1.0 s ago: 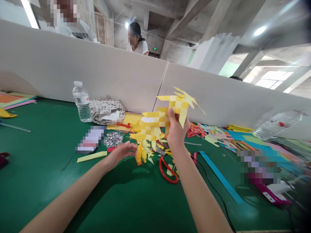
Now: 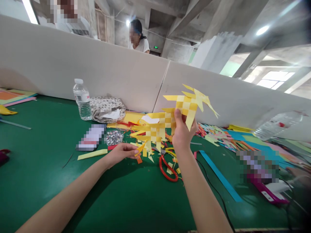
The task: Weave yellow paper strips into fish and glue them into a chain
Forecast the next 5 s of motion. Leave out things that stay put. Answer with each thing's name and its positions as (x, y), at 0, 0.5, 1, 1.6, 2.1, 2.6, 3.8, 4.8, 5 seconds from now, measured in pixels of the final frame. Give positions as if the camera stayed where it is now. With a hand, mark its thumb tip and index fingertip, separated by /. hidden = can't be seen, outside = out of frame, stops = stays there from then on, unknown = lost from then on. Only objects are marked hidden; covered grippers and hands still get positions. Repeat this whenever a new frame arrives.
yellow woven paper fish chain: (166, 120) (170, 119) (174, 118) (172, 118) (155, 127) (154, 129) (155, 133) (157, 139) (161, 138)
left hand: (140, 152)/(141, 152) (139, 155)/(140, 150) (135, 157)/(137, 135) (137, 155)/(139, 138) (136, 153)/(131, 145) (137, 152)/(135, 144) (139, 157)/(136, 142) (133, 144)/(132, 143) (127, 142)/(126, 140)
right hand: (178, 111)/(179, 109) (182, 110)/(183, 109) (186, 108)/(189, 106) (185, 108)/(186, 106) (166, 118)/(167, 115) (165, 120)/(166, 117) (165, 127)/(163, 125) (193, 131)/(187, 131) (187, 136)/(187, 134)

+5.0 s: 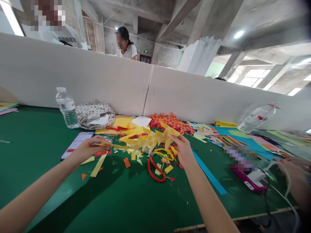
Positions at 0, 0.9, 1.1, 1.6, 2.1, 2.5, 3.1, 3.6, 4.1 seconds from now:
yellow woven paper fish chain: (145, 140) (132, 139) (136, 138) (147, 133) (167, 118) (162, 128) (162, 128) (168, 128) (167, 127)
left hand: (111, 147)/(111, 145) (98, 141)/(96, 134) (105, 139)/(100, 135) (120, 133)/(114, 132) (147, 114)/(144, 114) (144, 121)/(143, 122) (149, 122)/(146, 120) unknown
right hand: (169, 135)/(170, 133) (168, 137)/(169, 131) (168, 137)/(169, 136) (177, 133)/(176, 132) (188, 115)/(189, 115) (184, 124)/(186, 123) (178, 129)/(179, 128) (185, 122)/(191, 119) (156, 135)/(156, 137)

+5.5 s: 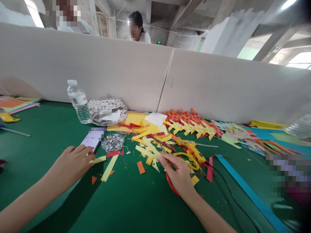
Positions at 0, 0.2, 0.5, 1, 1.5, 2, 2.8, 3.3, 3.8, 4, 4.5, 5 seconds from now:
pale yellow paper strip: (98, 160) (102, 152) (133, 161) (132, 190) stops
pale yellow paper strip: (110, 167) (110, 167) (110, 167) (110, 167) (109, 168) (109, 169) (135, 163) (141, 196) stops
pale yellow paper strip: (148, 153) (138, 161) (133, 181) (139, 168) stops
golden yellow paper strip: (140, 135) (140, 135) (140, 135) (145, 134) (150, 171) (145, 185) stops
golden yellow paper strip: hidden hidden hidden hidden (166, 130) (166, 136) (170, 212) stops
pale yellow paper strip: hidden hidden hidden hidden hidden hidden hidden (159, 136) (159, 117) (140, 141) (151, 157) (148, 165)
golden yellow paper strip: hidden hidden hidden hidden (140, 141) (140, 141) (140, 141) (140, 141) (143, 143) (141, 142) (137, 140) (154, 154)
left hand: (90, 159)/(93, 162) (94, 151)/(96, 153) (133, 155)/(132, 158) (146, 139)/(142, 135) (141, 169)/(139, 169) (115, 161)/(107, 161) (123, 154)/(121, 157) (136, 142)/(137, 138) (138, 142)/(135, 140) (138, 139)/(135, 138) (131, 142)/(132, 139) (135, 152)/(133, 152)
right hand: (160, 159)/(157, 156) (154, 168)/(149, 165) (148, 180)/(143, 181) (153, 170)/(154, 169) (169, 136)/(168, 135) (168, 139)/(167, 137) (152, 133)/(151, 134) (162, 139)/(160, 136) (168, 114)/(166, 114) (153, 141)/(151, 139) (165, 153)/(164, 153) (153, 153)/(152, 153)

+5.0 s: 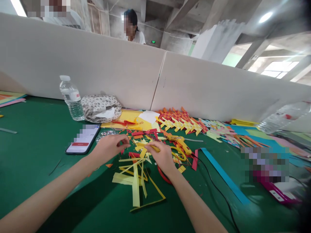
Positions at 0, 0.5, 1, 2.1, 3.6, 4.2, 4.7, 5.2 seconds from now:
pale yellow paper strip: (142, 156) (139, 163) (122, 147) (123, 138) (128, 141) (133, 150) (128, 150) (134, 157)
golden yellow paper strip: (147, 146) (152, 143) (150, 143) (155, 141) (156, 137) (138, 147) (140, 142) (140, 140)
left hand: (130, 146)/(128, 146) (140, 167)/(143, 163) (129, 140)/(124, 138) (129, 138)/(130, 140) (132, 142)/(133, 142) (134, 150)/(135, 146) (135, 149)/(136, 140) (133, 146)/(137, 144)
right hand: (146, 145)/(146, 146) (151, 144)/(150, 142) (149, 146)/(151, 136) (157, 141)/(159, 135) (151, 143)/(152, 143) (143, 155)/(143, 159) (145, 148)/(145, 155) (142, 153)/(146, 148)

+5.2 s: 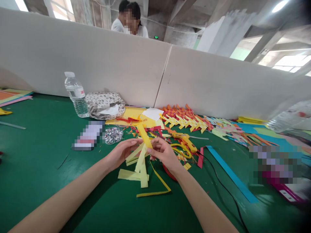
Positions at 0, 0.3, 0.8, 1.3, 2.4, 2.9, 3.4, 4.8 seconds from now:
pale yellow paper strip: (139, 154) (136, 157) (137, 161) (137, 164) (143, 133) (146, 132) (142, 137) (136, 138)
golden yellow paper strip: (145, 137) (141, 142) (141, 147) (149, 145) (159, 139) (159, 141) (155, 146) (155, 147)
left hand: (138, 143)/(142, 141) (145, 150)/(146, 147) (147, 156)/(146, 150) (148, 159)/(143, 153) (138, 140)/(134, 130) (140, 143)/(140, 150) (143, 147)/(142, 146) (141, 146)/(137, 144)
right hand: (148, 150)/(151, 145) (146, 153)/(151, 144) (145, 154)/(145, 149) (146, 151)/(151, 154) (154, 141)/(158, 142) (155, 141)/(158, 141) (147, 150)/(150, 147) (148, 145)/(149, 150)

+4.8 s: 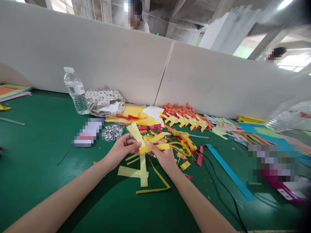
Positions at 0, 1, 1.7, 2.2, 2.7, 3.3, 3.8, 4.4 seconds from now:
pale yellow paper strip: (143, 170) (143, 170) (143, 170) (143, 170) (143, 170) (143, 170) (143, 170) (147, 162)
pale yellow paper strip: (137, 135) (136, 139) (135, 141) (138, 138) (134, 139) (135, 138) (136, 137) (129, 126)
golden yellow paper strip: (155, 145) (155, 140) (156, 142) (156, 141) (155, 141) (156, 140) (157, 141) (143, 133)
left hand: (141, 143)/(137, 141) (145, 146)/(144, 144) (147, 154)/(145, 145) (146, 150)/(144, 141) (144, 146)/(144, 144) (144, 147)/(143, 144) (146, 151)/(143, 141) (136, 137)/(129, 131)
right hand: (149, 143)/(149, 148) (148, 146)/(150, 144) (147, 145)/(150, 142) (147, 146)/(152, 134) (147, 146)/(151, 134) (147, 148)/(152, 134) (146, 146)/(150, 135) (141, 160)/(142, 145)

